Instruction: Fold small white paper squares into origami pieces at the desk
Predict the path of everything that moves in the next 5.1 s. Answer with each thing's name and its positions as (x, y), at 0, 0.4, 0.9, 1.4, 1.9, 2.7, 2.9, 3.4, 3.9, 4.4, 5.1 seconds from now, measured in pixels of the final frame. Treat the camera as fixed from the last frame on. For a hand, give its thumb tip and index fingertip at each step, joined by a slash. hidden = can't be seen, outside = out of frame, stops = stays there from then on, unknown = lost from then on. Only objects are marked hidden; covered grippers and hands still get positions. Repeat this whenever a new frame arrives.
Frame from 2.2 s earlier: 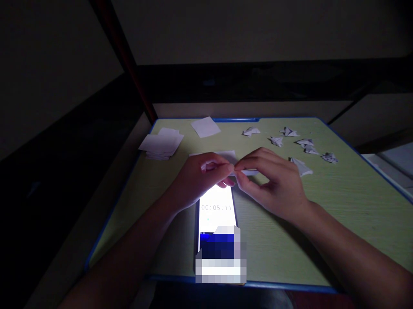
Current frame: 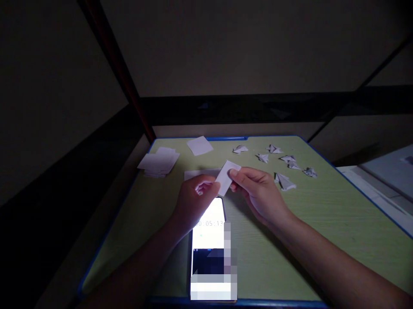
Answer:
white paper strip: (225, 178) (225, 183) (227, 186) (225, 186) (222, 181) (222, 188) (220, 192) (222, 194) stops
left hand: (220, 185)/(220, 187) (222, 186)/(223, 194) (225, 189)/(224, 201) (223, 188)/(221, 200) (220, 185)/(218, 165) (217, 182)/(218, 182) (217, 184)/(213, 195) (219, 185)/(219, 195) stops
right hand: (229, 172)/(232, 185) (226, 176)/(228, 188) (232, 173)/(235, 189) (230, 176)/(232, 183) (228, 176)/(229, 181) (219, 185)/(228, 191) (217, 190)/(227, 196) (221, 186)/(228, 198) stops

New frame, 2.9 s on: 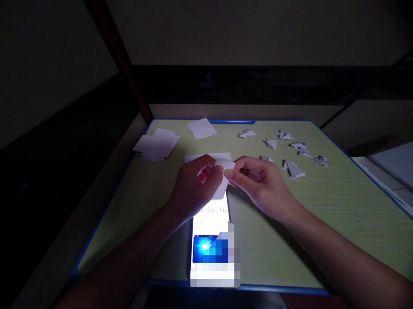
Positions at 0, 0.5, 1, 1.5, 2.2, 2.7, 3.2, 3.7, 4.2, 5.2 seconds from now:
right hand: (221, 175)/(232, 182) (225, 171)/(232, 184) (227, 168)/(233, 181) (227, 171)/(234, 182) (227, 171)/(234, 183) (226, 177)/(237, 189) (227, 178)/(244, 188) (227, 175)/(248, 191) (228, 176)/(246, 194) (228, 167)/(230, 163)

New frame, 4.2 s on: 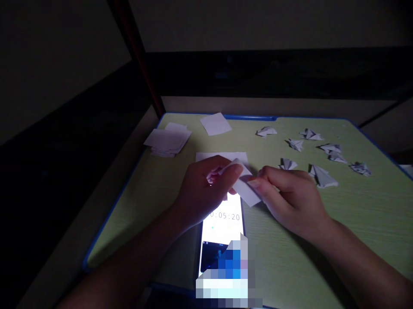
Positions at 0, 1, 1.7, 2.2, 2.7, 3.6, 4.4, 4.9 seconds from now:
white paper strip: (245, 184) (242, 174) (238, 158) (236, 162) (234, 172) (237, 171) (240, 168) (239, 173)
left hand: (242, 169)/(239, 183) (240, 167)/(237, 183) (228, 150)/(228, 157) (233, 156)/(230, 162) (235, 166)/(230, 171) (243, 175)/(225, 189) (243, 166)/(226, 178) (237, 165)/(232, 176)
right hand: (247, 181)/(266, 202) (247, 170)/(250, 166) (253, 151)/(252, 162) (247, 149)/(250, 160) (232, 186)/(230, 160) (236, 190)/(233, 164) (239, 184)/(237, 159) (242, 171)/(244, 175)

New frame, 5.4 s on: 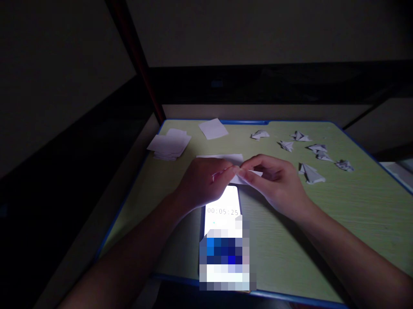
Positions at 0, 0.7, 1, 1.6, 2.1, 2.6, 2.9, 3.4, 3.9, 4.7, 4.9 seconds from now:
white paper strip: (237, 176) (239, 175) (240, 174) (244, 166) (245, 169) (244, 166) (245, 168) (244, 166) (241, 159) (240, 174) (241, 174)
left hand: (235, 170)/(228, 182) (234, 170)/(234, 173) (233, 169)/(233, 173) (233, 162)/(232, 167) (238, 166)/(237, 171) (235, 162)/(234, 168) (237, 163)/(234, 168) (240, 164)/(236, 167) (236, 158)/(232, 166) (236, 170)/(235, 177) (236, 170)/(236, 175)
right hand: (237, 176)/(240, 175) (238, 173)/(242, 171) (238, 172)/(244, 171) (245, 165)/(249, 165) (246, 165)/(251, 167) (249, 162)/(252, 165) (250, 161)/(255, 165) (252, 157)/(257, 166) (248, 160)/(249, 169) (241, 170)/(244, 171) (241, 170)/(246, 170)

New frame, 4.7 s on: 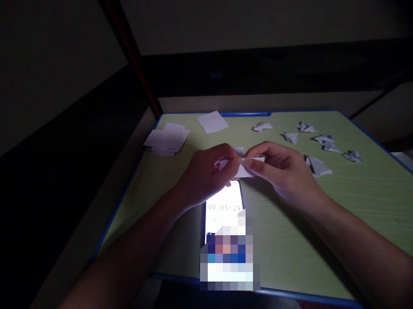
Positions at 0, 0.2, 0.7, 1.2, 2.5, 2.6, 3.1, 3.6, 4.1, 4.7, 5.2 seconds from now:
white paper strip: (241, 167) (242, 168) (243, 170) (244, 169) (240, 169) (240, 172) (241, 172) (241, 173) (238, 168) (222, 155) (240, 162)
left hand: (237, 164)/(236, 172) (237, 164)/(237, 169) (236, 165)/(236, 170) (237, 164)/(236, 168) (235, 169)/(228, 174) (236, 171)/(227, 176) (235, 171)/(232, 174) (233, 169)/(232, 172) (226, 166)/(226, 168) (214, 154)/(215, 154) (231, 163)/(231, 163)
right hand: (243, 163)/(246, 165) (243, 164)/(248, 164) (241, 166)/(246, 166) (241, 166)/(247, 166) (241, 169)/(240, 169) (241, 169)/(240, 171) (243, 169)/(241, 171) (244, 169)/(243, 172) (248, 166)/(246, 168) (260, 150)/(260, 152) (247, 160)/(249, 160)

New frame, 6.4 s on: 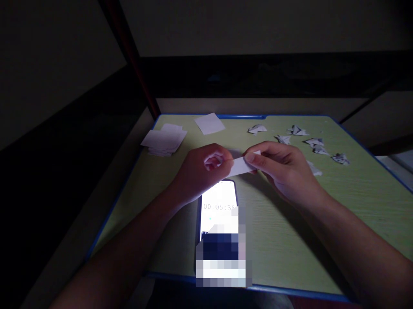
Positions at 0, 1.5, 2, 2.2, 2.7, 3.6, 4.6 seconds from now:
white paper strip: (239, 166) (244, 175) (246, 173) (247, 172) (248, 170) (249, 167) (243, 168)
left hand: (230, 165)/(231, 166) (229, 177)/(228, 176) (230, 176)/(230, 175) (229, 176)/(229, 176) (226, 175)/(228, 174) (227, 169)/(227, 170) (232, 168)/(232, 171)
right hand: (244, 159)/(244, 162) (240, 173)/(244, 173) (243, 172)/(245, 170) (245, 171)/(247, 169) (246, 168)/(249, 166) (245, 162)/(248, 162) (242, 162)/(242, 165)

